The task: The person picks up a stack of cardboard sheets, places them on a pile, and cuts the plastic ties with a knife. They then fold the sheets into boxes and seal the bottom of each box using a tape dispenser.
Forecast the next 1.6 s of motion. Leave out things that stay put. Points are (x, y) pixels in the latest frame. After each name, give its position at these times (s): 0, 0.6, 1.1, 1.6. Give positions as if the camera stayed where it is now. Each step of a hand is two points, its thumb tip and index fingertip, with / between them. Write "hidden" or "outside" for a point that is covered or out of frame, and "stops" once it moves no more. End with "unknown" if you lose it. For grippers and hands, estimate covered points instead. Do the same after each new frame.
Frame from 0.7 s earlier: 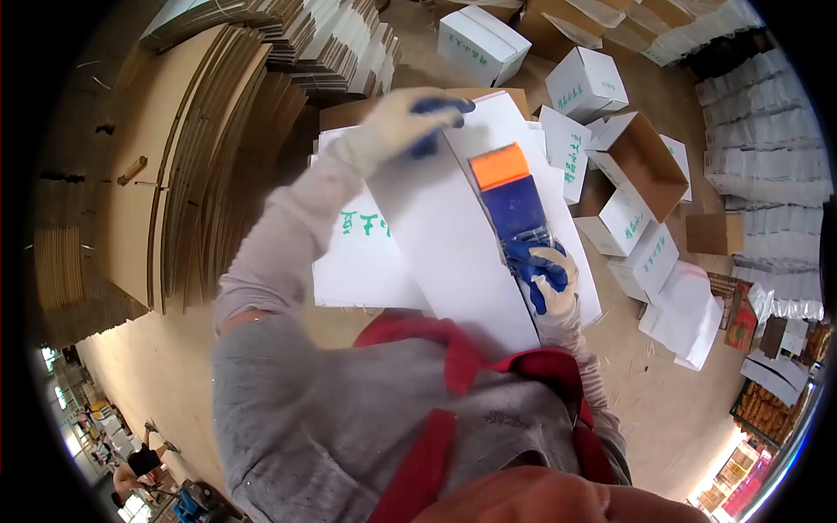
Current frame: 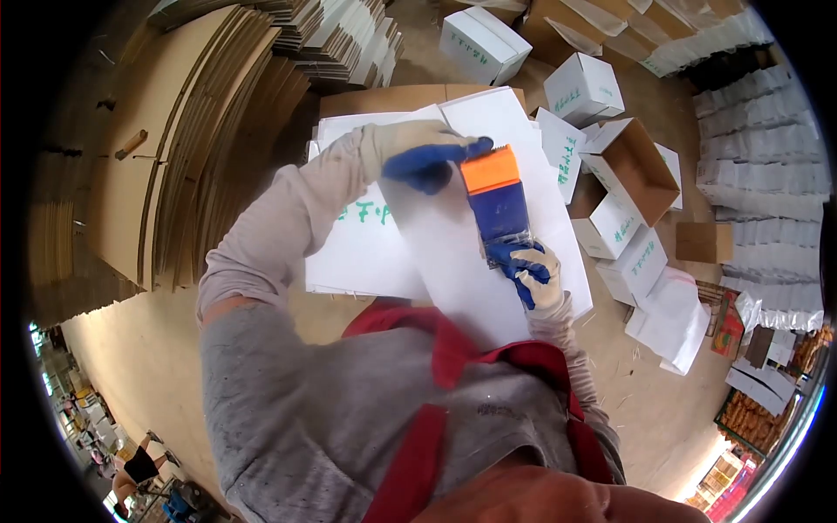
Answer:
blue and orange tape dispenser: (500, 209) (488, 171) (524, 215) (513, 223)
left hand: (474, 137)/(472, 166) (439, 97)/(435, 90) (467, 106)/(475, 166) (485, 172)/(494, 176)
right hand: (514, 275)/(506, 259) (520, 241)/(509, 214) (549, 271)/(536, 246) (541, 286)/(532, 262)

